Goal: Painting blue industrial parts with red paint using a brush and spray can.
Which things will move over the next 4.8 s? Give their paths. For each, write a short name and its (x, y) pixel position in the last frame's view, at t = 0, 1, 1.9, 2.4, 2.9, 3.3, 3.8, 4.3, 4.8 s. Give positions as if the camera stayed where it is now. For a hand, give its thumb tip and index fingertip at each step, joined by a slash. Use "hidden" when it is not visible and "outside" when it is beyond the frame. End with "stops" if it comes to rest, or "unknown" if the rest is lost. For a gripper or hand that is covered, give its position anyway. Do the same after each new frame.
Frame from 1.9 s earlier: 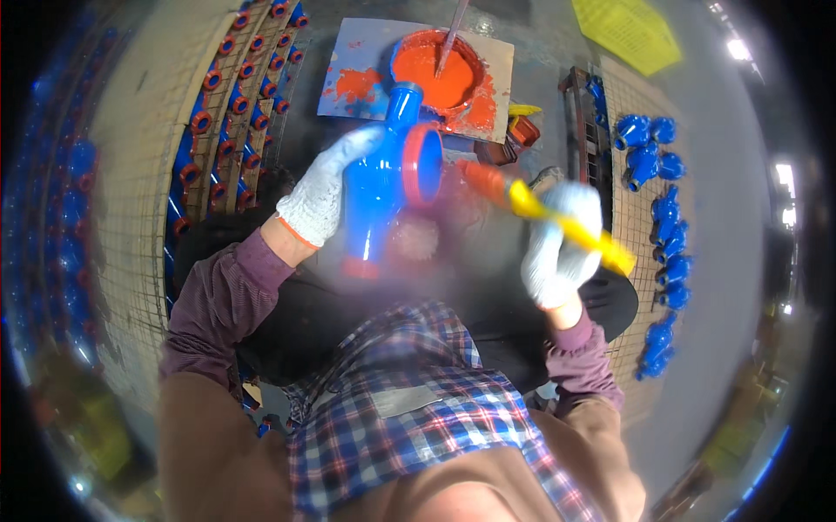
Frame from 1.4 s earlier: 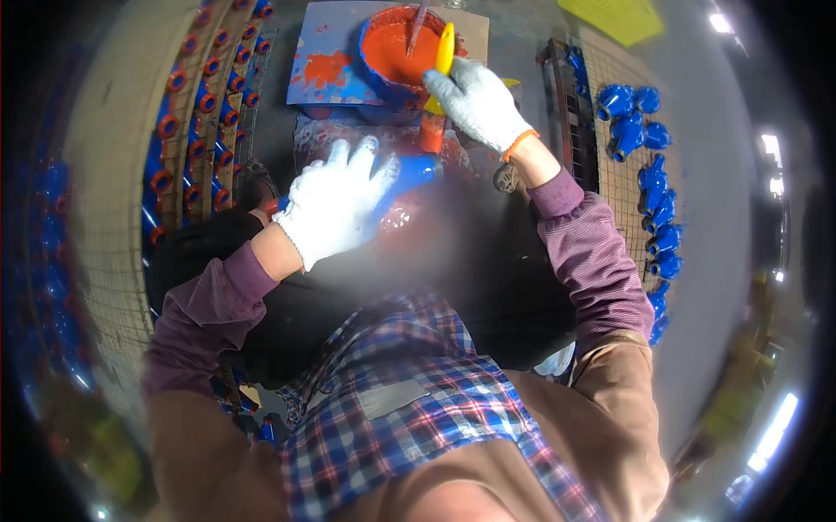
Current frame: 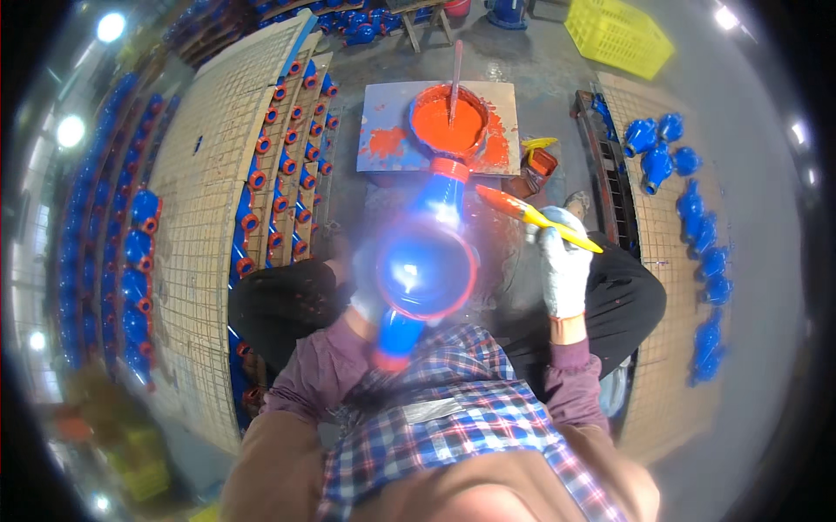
yellow-handled paintbrush: (536, 218) (566, 227) (537, 228) (534, 238) (504, 192) (520, 217) (509, 290) (527, 233) (459, 272)
blue metal valve body: (423, 261) (440, 271) (404, 268) (416, 273) (427, 277) (420, 260) (425, 247) (408, 235) (352, 205)
left hand: (384, 238)/(439, 229) (421, 282)/(427, 230) (351, 231)/(422, 234) (360, 236)/(412, 231) (428, 306)/(393, 225) (425, 282)/(383, 223) (384, 215)/(424, 224) (373, 207)/(433, 213) (331, 194)/(369, 182)
right hand: (545, 231)/(546, 214) (566, 228)/(573, 210) (547, 234)/(552, 210) (525, 246)/(537, 222) (509, 177)/(504, 185) (513, 218)/(519, 206) (504, 301)/(496, 282) (524, 240)/(526, 219) (454, 279)/(454, 263)

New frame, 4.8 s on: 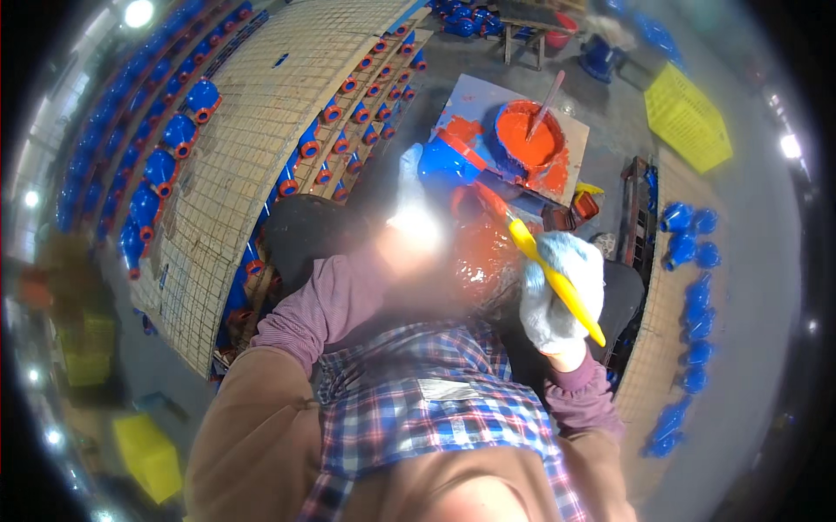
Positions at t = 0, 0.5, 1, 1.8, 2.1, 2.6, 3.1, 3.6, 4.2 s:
yellow-handled paintbrush: (533, 254) (494, 252) (539, 188) (468, 165) (501, 146) (671, 404) hidden hidden (694, 449)
blue metal valve body: (447, 166) (422, 152) (282, 84) (229, 71) hidden hidden hidden (231, 68) (231, 68)
blue metal valve body: (662, 441) (662, 441) (662, 441) (662, 441) (662, 441) (662, 441) (662, 441) (662, 441) (641, 448)
left hand: (414, 152)/(448, 157) (384, 134)/(415, 141) (276, 67)/(287, 69) (235, 62)/(219, 61) (242, 48)/(234, 41) (322, 107)/(310, 92) (300, 132)/(290, 119) (310, 153)/(291, 137) (404, 163)/(401, 141)
right hand: (522, 260)/(535, 244) (489, 275)/(488, 254) (538, 195)/(544, 181) (458, 172)/(462, 153) (509, 143)/(513, 135) (652, 405)/(663, 395) (640, 448)/(642, 449) (638, 457)/(633, 460) (674, 445)/(692, 443)

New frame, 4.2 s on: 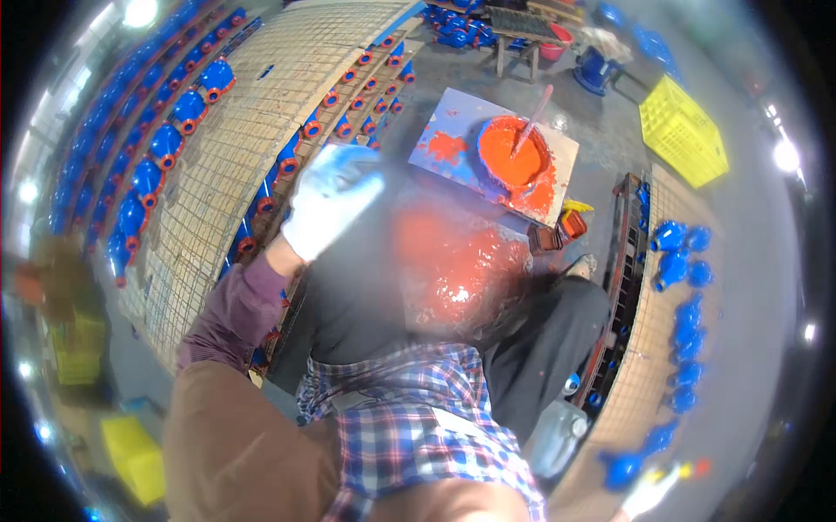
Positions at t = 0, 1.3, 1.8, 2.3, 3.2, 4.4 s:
yellow-handled paintbrush: (679, 472) (574, 295) (566, 299) (563, 269) (556, 182) (541, 269)
blue metal valve body: (624, 470) (437, 271) (409, 252) (427, 213) (411, 238) (427, 257)
left hand: (375, 186)/(373, 163) (398, 234)/(445, 243) (384, 212)/(441, 232) (399, 164)/(438, 188) (417, 245)/(417, 207) (417, 280)/(440, 233)
right hand: (658, 468)/(677, 466) (535, 312)/(550, 305) (562, 311)/(564, 291) (592, 274)/(570, 257) (551, 178)/(558, 179) (528, 265)/(535, 255)

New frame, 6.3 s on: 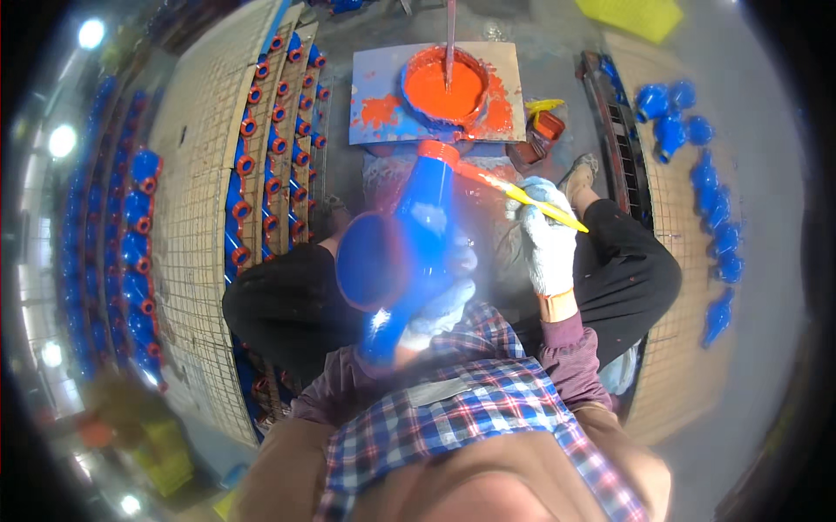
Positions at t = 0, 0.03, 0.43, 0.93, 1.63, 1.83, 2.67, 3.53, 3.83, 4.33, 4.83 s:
yellow-handled paintbrush: (520, 196) (519, 195) (581, 204) (576, 243) (548, 219) (546, 214) (586, 188) (479, 84) (509, 89) (470, 133) (503, 135)
blue metal valve body: (408, 251) (408, 249) (418, 248) (420, 248) (413, 272) (421, 277) (384, 195) (370, 201) (390, 191) (421, 226) (424, 219)
left hand: (381, 262)/(441, 260) (380, 264)/(442, 260) (408, 319)/(412, 203) (407, 271)/(413, 215) (406, 286)/(404, 235) (390, 263)/(403, 250) (299, 191)/(380, 164) (346, 191)/(362, 173) (399, 226)/(369, 160) (429, 268)/(454, 270) (415, 237)/(441, 234)
right hand: (526, 211)/(527, 194) (526, 211)/(526, 193) (593, 211)/(597, 189) (581, 241)/(591, 222) (545, 228)/(549, 206) (545, 227)/(547, 208) (599, 191)/(599, 172) (468, 84)/(486, 85) (507, 82)/(518, 83) (468, 115)/(472, 138) (493, 139)/(494, 129)

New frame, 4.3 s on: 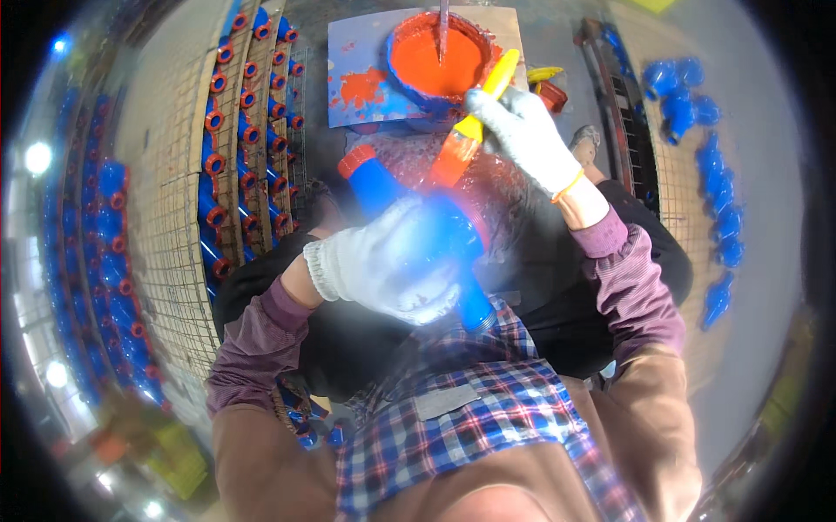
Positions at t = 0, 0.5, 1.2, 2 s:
yellow-handled paintbrush: (475, 117) (529, 134) (558, 168) (523, 218)
blue metal valve body: (425, 235) (427, 226) (425, 210) (399, 155)
left hand: (435, 281)/(467, 290) (416, 243)/(450, 249) (432, 241)/(417, 179) (359, 118)/(415, 118)
right hand: (474, 97)/(476, 122) (518, 140)/(515, 123) (542, 168)/(547, 148) (518, 242)/(518, 226)

